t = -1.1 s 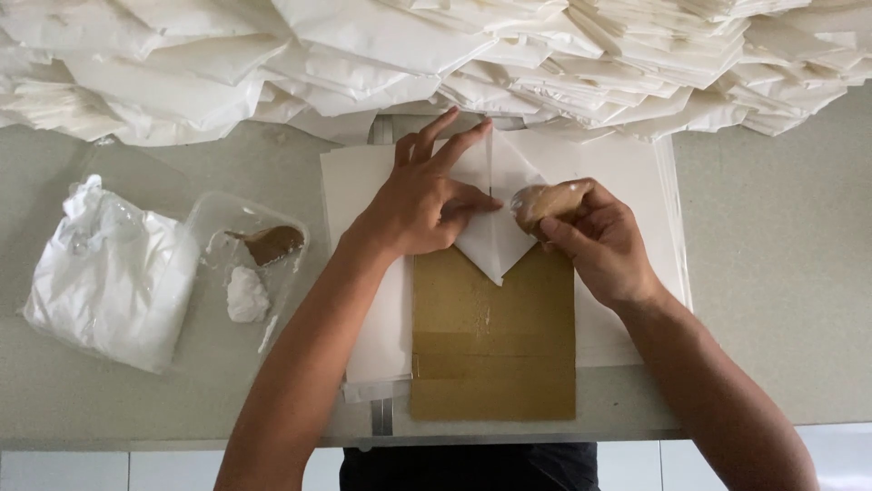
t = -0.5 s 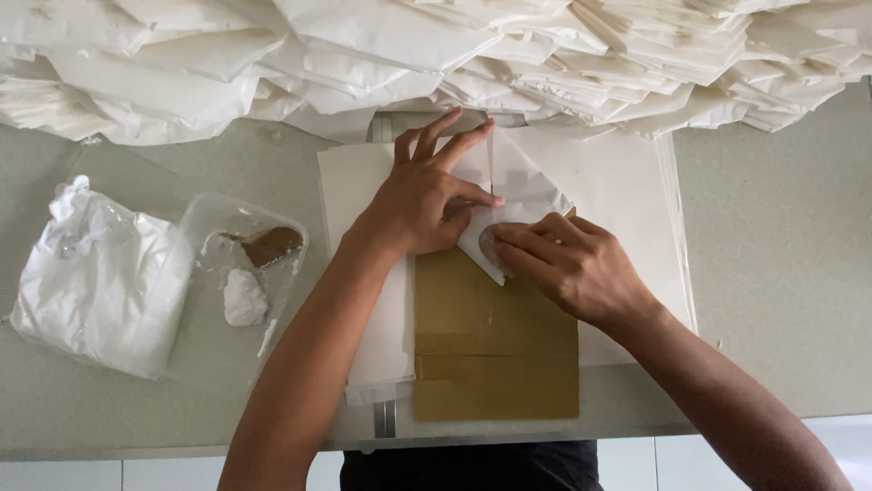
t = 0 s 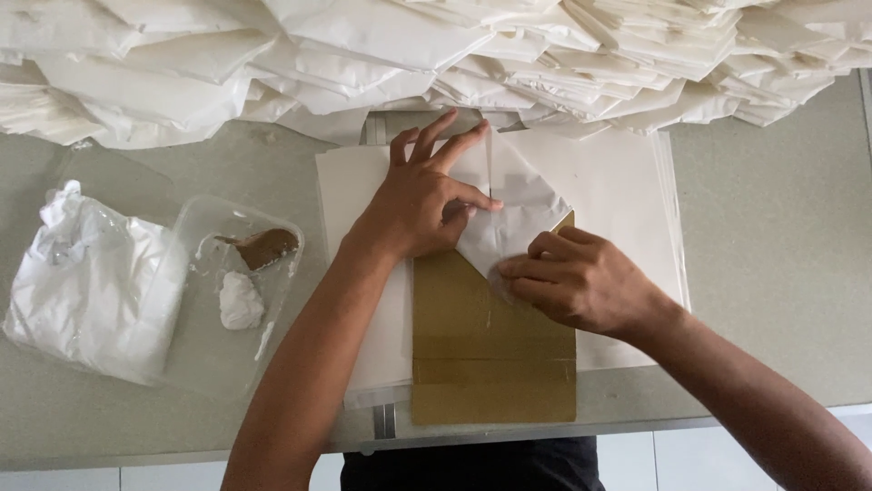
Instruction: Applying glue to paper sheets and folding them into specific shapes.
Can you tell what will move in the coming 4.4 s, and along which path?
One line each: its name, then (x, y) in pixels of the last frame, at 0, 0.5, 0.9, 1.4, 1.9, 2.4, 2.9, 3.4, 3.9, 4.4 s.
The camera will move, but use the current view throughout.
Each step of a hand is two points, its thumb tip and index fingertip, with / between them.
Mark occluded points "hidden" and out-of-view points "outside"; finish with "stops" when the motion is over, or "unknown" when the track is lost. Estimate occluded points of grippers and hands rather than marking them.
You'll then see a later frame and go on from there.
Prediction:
brown cardboard glue spreader: (514, 277) (527, 279) (287, 274) (217, 291) (245, 252) (524, 206) (540, 225) (504, 251) (500, 252) (504, 237)
left hand: (468, 212)/(494, 210) (470, 207)/(494, 205) (487, 212)/(488, 205) (470, 211)/(483, 198) (483, 214)/(478, 202) (470, 223)/(477, 180) (465, 229)/(479, 176) (470, 228)/(463, 217) stops
right hand: (512, 287)/(516, 291) (516, 269)/(507, 280) (310, 255)/(289, 265) (240, 279)/(220, 289) (281, 242)/(263, 226) (523, 236)/(520, 219) (522, 241)/(535, 237) (528, 244)/(518, 256) (521, 238)/(510, 257) (528, 226)/(504, 234)

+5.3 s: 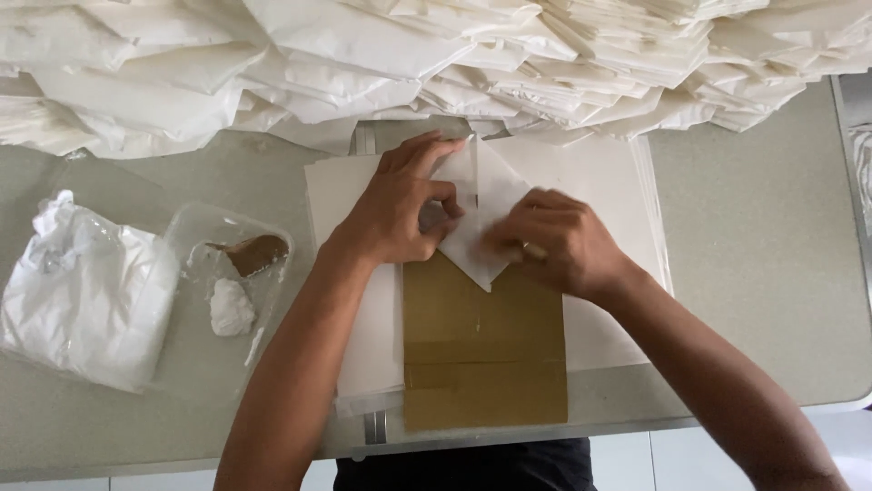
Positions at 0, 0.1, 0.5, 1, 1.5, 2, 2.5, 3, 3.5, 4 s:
brown cardboard glue spreader: (499, 247) (481, 236) (484, 236) (484, 257) (478, 257) (499, 281) (261, 306) (271, 278) stops
right hand: (508, 239)/(499, 244) (506, 235)/(486, 247) (508, 229)/(486, 241) (503, 253)/(485, 265) (494, 256)/(474, 263) (503, 278)/(482, 285) (278, 269)/(262, 291) (361, 237)/(379, 227) (495, 144)/(479, 129) (473, 138)/(460, 121)

